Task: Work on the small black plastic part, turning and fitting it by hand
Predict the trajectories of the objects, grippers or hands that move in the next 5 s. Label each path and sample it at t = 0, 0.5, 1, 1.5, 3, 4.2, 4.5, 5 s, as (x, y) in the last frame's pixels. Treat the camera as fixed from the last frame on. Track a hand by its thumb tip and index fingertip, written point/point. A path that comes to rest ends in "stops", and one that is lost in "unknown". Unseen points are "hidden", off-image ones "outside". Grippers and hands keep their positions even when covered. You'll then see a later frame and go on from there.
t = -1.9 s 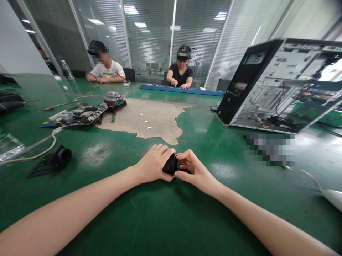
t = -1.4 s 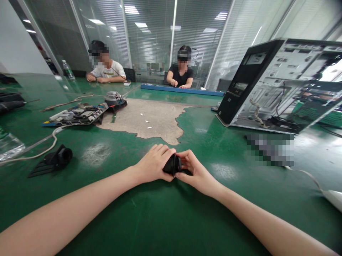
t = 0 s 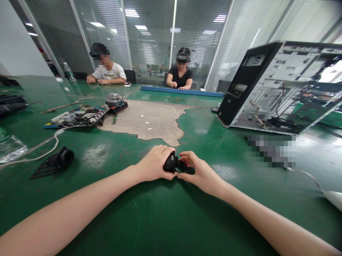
right hand: (180, 175)/(179, 157) (174, 177)/(181, 160) (174, 175)/(179, 163) (177, 175)/(180, 164) (179, 169)/(181, 164) (179, 169)/(182, 164) (178, 169)/(181, 163) (178, 168)/(180, 161)

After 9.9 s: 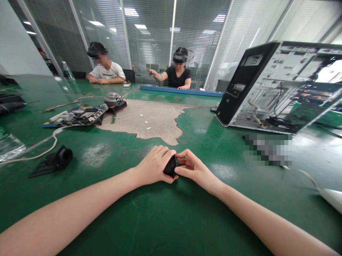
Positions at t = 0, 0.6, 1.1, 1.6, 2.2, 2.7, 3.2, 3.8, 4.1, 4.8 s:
left hand: (174, 175)/(175, 156) (175, 176)/(175, 157) (175, 176)/(175, 157) (175, 176)/(175, 156) (175, 176)/(175, 156) (180, 180)/(176, 156) (179, 170)/(176, 156) (180, 172)/(175, 156) stops

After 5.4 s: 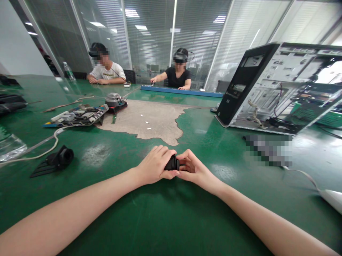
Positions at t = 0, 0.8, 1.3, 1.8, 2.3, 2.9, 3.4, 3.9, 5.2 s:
right hand: (177, 173)/(180, 162) (178, 166)/(181, 162) (177, 170)/(181, 162) (176, 171)/(180, 161) (177, 166)/(179, 160) (177, 166)/(179, 159) (178, 168)/(182, 162) (177, 174)/(181, 162) (177, 173)/(182, 162)

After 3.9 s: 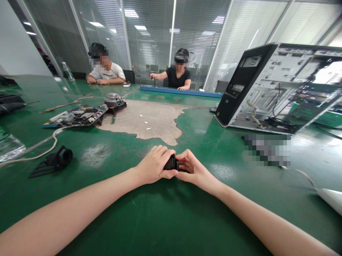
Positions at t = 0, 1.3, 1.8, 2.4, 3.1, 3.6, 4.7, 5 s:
right hand: (176, 174)/(180, 162) (176, 173)/(181, 162) (176, 168)/(179, 161) (176, 169)/(179, 160) (176, 172)/(179, 161) (177, 165)/(178, 159) (176, 167)/(178, 159) (175, 176)/(178, 161)

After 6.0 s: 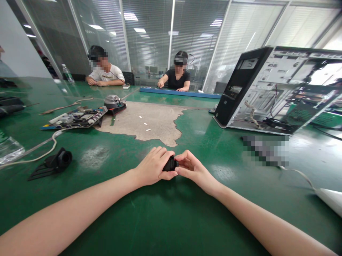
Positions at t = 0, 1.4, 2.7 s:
left hand: (179, 174)/(175, 157) (179, 174)/(174, 158) (178, 183)/(174, 157)

